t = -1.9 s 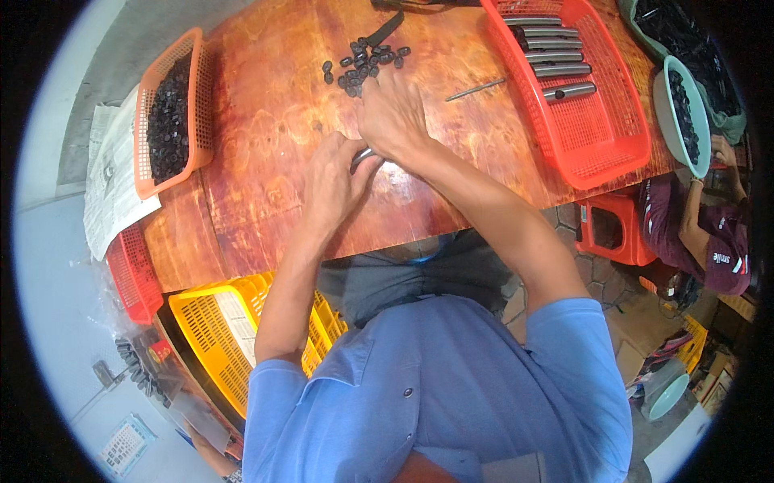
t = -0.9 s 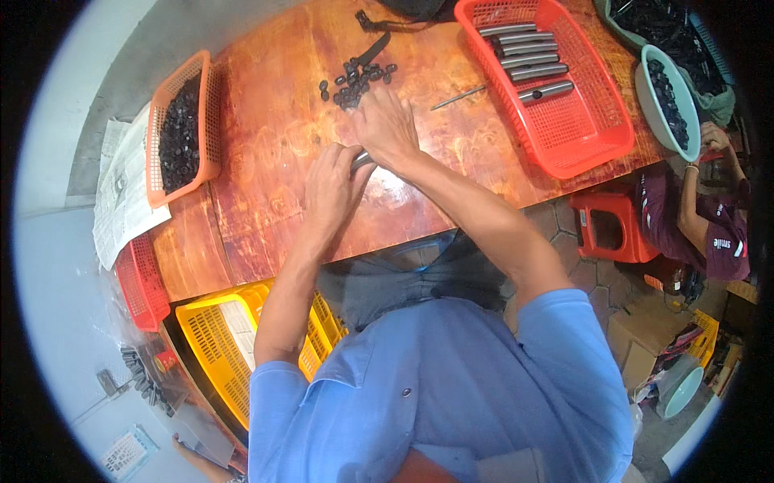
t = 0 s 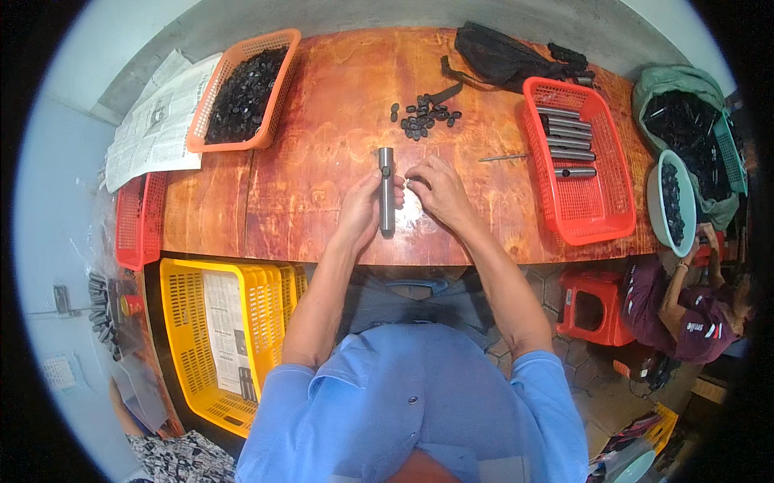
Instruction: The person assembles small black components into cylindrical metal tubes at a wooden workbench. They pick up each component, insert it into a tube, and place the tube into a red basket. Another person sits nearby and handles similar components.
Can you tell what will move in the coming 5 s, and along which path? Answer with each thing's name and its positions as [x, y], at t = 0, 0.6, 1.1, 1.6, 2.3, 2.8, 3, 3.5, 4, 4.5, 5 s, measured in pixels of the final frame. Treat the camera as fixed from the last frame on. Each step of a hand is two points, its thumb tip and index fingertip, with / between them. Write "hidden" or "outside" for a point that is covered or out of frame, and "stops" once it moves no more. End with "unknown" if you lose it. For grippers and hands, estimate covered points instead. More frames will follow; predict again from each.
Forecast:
gray metal tube with side hole: [387, 191] [390, 193] [392, 193] [395, 197] [401, 217] [413, 223] [416, 211] [421, 205] [425, 207] [426, 211] [422, 215]
small black oval button: [406, 181] [423, 186] [425, 189] [394, 181] hidden hidden hidden hidden hidden hidden hidden
left hand: [376, 171]/[392, 170] [379, 172]/[397, 175] [380, 172]/[397, 174] [388, 174]/[402, 168] [401, 191]/[418, 195] [423, 202]/[430, 209] [423, 205]/[430, 207] [424, 216]/[423, 191] [425, 218]/[426, 196] [425, 222]/[426, 202] [426, 224]/[424, 207]
right hand: [414, 184]/[414, 177] [427, 193]/[427, 179] [427, 194]/[429, 180] [400, 189]/[400, 173] [432, 189]/[434, 174] [428, 192]/[423, 183] [434, 187]/[430, 172] [444, 196]/[436, 185] [447, 208]/[443, 195] [436, 188]/[441, 184] [426, 169]/[438, 166]

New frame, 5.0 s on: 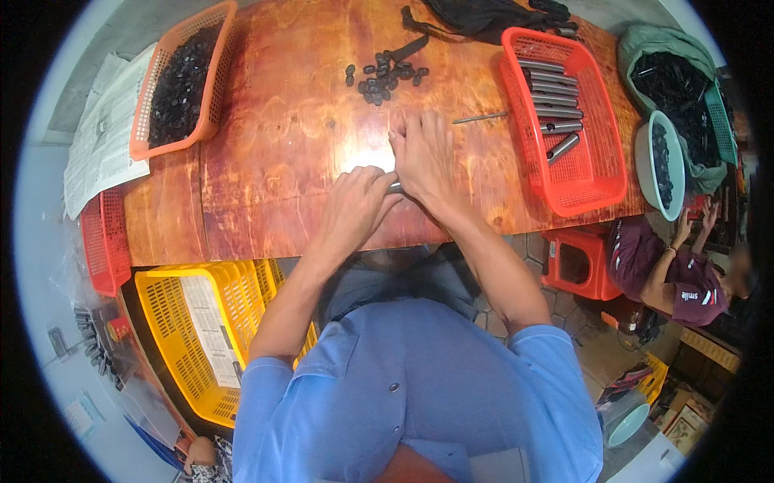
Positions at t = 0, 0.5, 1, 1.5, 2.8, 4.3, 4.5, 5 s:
gray metal tube with side hole: [393, 188] [396, 195] [396, 188] [387, 183] [355, 140] [343, 163] stops
left hand: [398, 198]/[393, 180] [397, 204]/[395, 184] [397, 199]/[395, 178] [395, 190]/[391, 171] [369, 140]/[360, 126] [328, 147]/[346, 139] [332, 148]/[347, 137] [334, 148]/[347, 132]
right hand: [393, 136]/[406, 131] [396, 142]/[406, 137] [399, 135]/[411, 132] [391, 132]/[403, 123] [416, 113]/[416, 127] [405, 107]/[408, 95] stops

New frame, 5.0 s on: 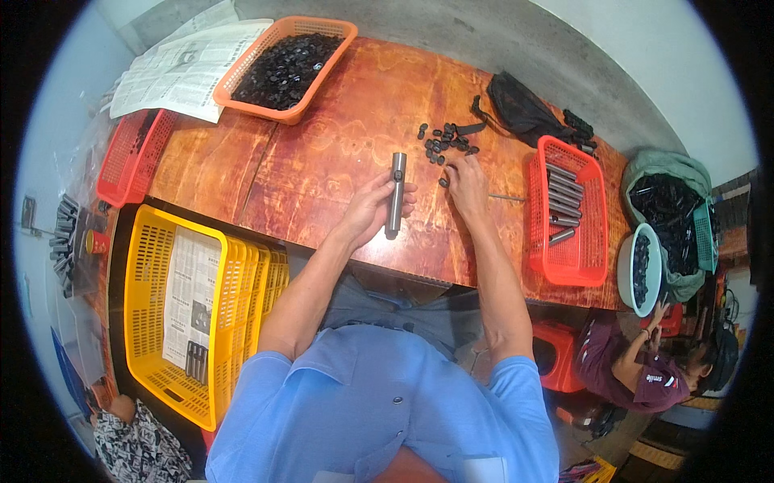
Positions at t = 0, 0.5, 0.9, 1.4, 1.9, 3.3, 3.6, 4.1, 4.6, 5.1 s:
gray metal tube with side hole: [395, 194] [397, 195] [395, 196] [398, 201] [402, 204] [422, 220] [428, 221] [428, 233] [427, 236] [428, 240]
small black oval button: [449, 165] [453, 183] [457, 198] [418, 189] [407, 187] hidden hidden hidden hidden hidden
left hand: [392, 180]/[403, 172] [393, 182]/[403, 170] [392, 182]/[403, 174] [397, 186]/[409, 178] [400, 189]/[411, 178] [427, 227]/[426, 214] [421, 234]/[427, 213] [422, 244]/[430, 224] [425, 246]/[431, 227] [422, 251]/[428, 231]
right hand: [451, 168]/[453, 161] [457, 195]/[459, 187] [458, 203]/[464, 195] [421, 197]/[425, 184] [412, 194]/[413, 182] [447, 210]/[446, 197] [446, 228]/[443, 216] [449, 240]/[451, 228] [437, 193]/[445, 195] [440, 198]/[448, 199]

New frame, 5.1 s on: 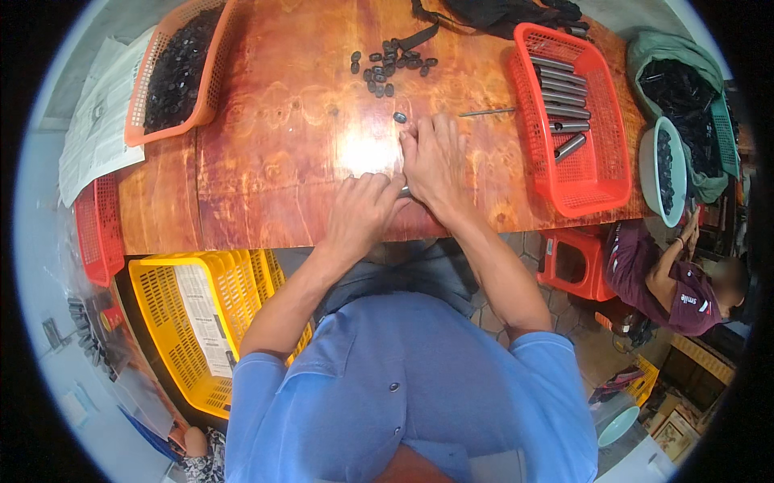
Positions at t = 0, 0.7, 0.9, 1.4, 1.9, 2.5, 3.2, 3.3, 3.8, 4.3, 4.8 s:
gray metal tube with side hole: [404, 192] [397, 182] [398, 188] [398, 176] [365, 178] [371, 188] [364, 186] [364, 186] [366, 186] [367, 185] [378, 172]
left hand: [402, 205]/[401, 182] [402, 194]/[399, 173] [402, 199]/[398, 177] [399, 185]/[394, 165] [358, 151]/[384, 153] [370, 153]/[389, 170] [355, 154]/[383, 161] [355, 154]/[383, 161] [360, 154]/[383, 161] [363, 155]/[382, 159] [375, 157]/[387, 144]
right hand: [404, 137]/[415, 134] [404, 132]/[415, 127] [403, 132]/[414, 130] [406, 119]/[418, 120] [428, 114]/[432, 130] [422, 119]/[422, 129] [400, 129]/[404, 129] [400, 129]/[405, 130] [400, 131]/[404, 131] [399, 132]/[405, 132] [392, 150]/[396, 147]

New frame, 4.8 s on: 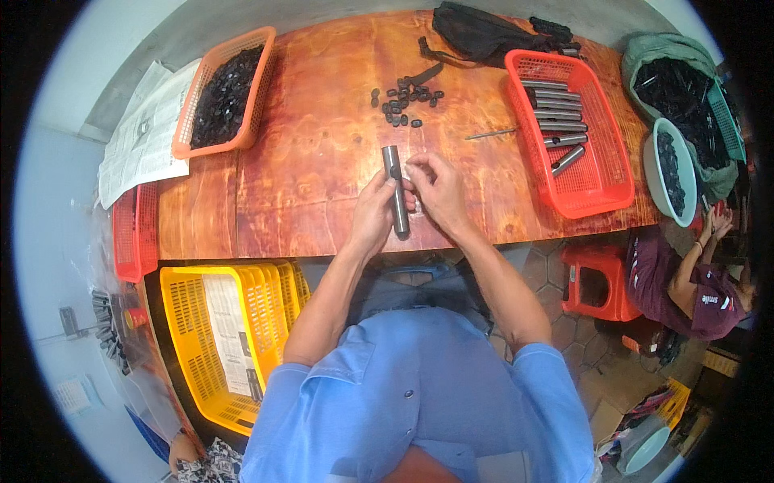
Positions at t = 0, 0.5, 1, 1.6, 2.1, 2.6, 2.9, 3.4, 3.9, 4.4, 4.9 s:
small black oval button: hidden hidden hidden hidden [424, 106] [432, 154] [433, 165] [434, 170] [417, 166] [392, 175] [391, 175]
right hand: [408, 170]/[412, 168] [413, 171]/[415, 170] [430, 170]/[432, 165] [434, 120]/[434, 109] [427, 109]/[424, 99] [435, 156]/[439, 151] [436, 172]/[437, 158] [438, 179]/[437, 165] [420, 175]/[420, 159] [400, 181]/[396, 166] [402, 188]/[392, 169]

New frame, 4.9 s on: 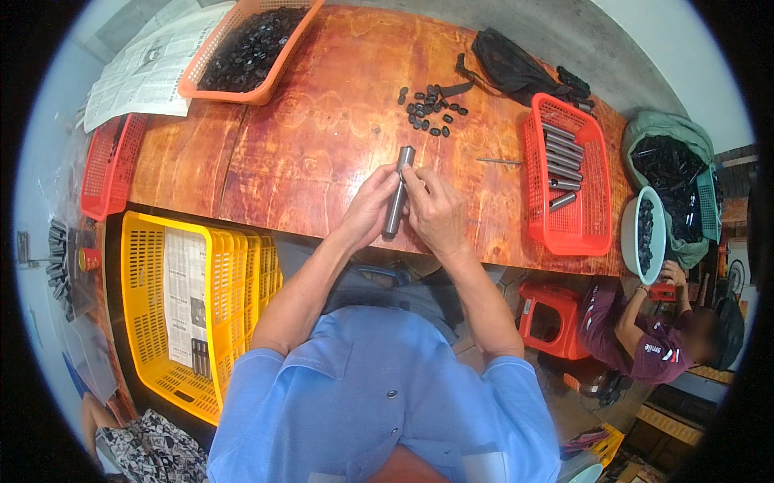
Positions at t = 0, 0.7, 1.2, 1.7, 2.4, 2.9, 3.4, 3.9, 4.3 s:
gray metal tube with side hole: [398, 193] [402, 214] [398, 221] [418, 200] [425, 188] [426, 197] [420, 201] [421, 207] [423, 197]
left hand: [394, 174]/[406, 168] [410, 181]/[420, 201] [414, 185]/[423, 207] [425, 204]/[425, 203] [419, 202]/[425, 178] [422, 207]/[427, 188] [423, 209]/[424, 190] [417, 218]/[422, 201] [423, 207]/[425, 186]
right hand: [410, 189]/[407, 168] [422, 175]/[416, 168] [423, 181]/[417, 173] [443, 183]/[436, 168] [446, 194]/[443, 179] [440, 178]/[445, 170] [433, 154]/[444, 151] [436, 159]/[444, 160] [438, 151]/[446, 152]

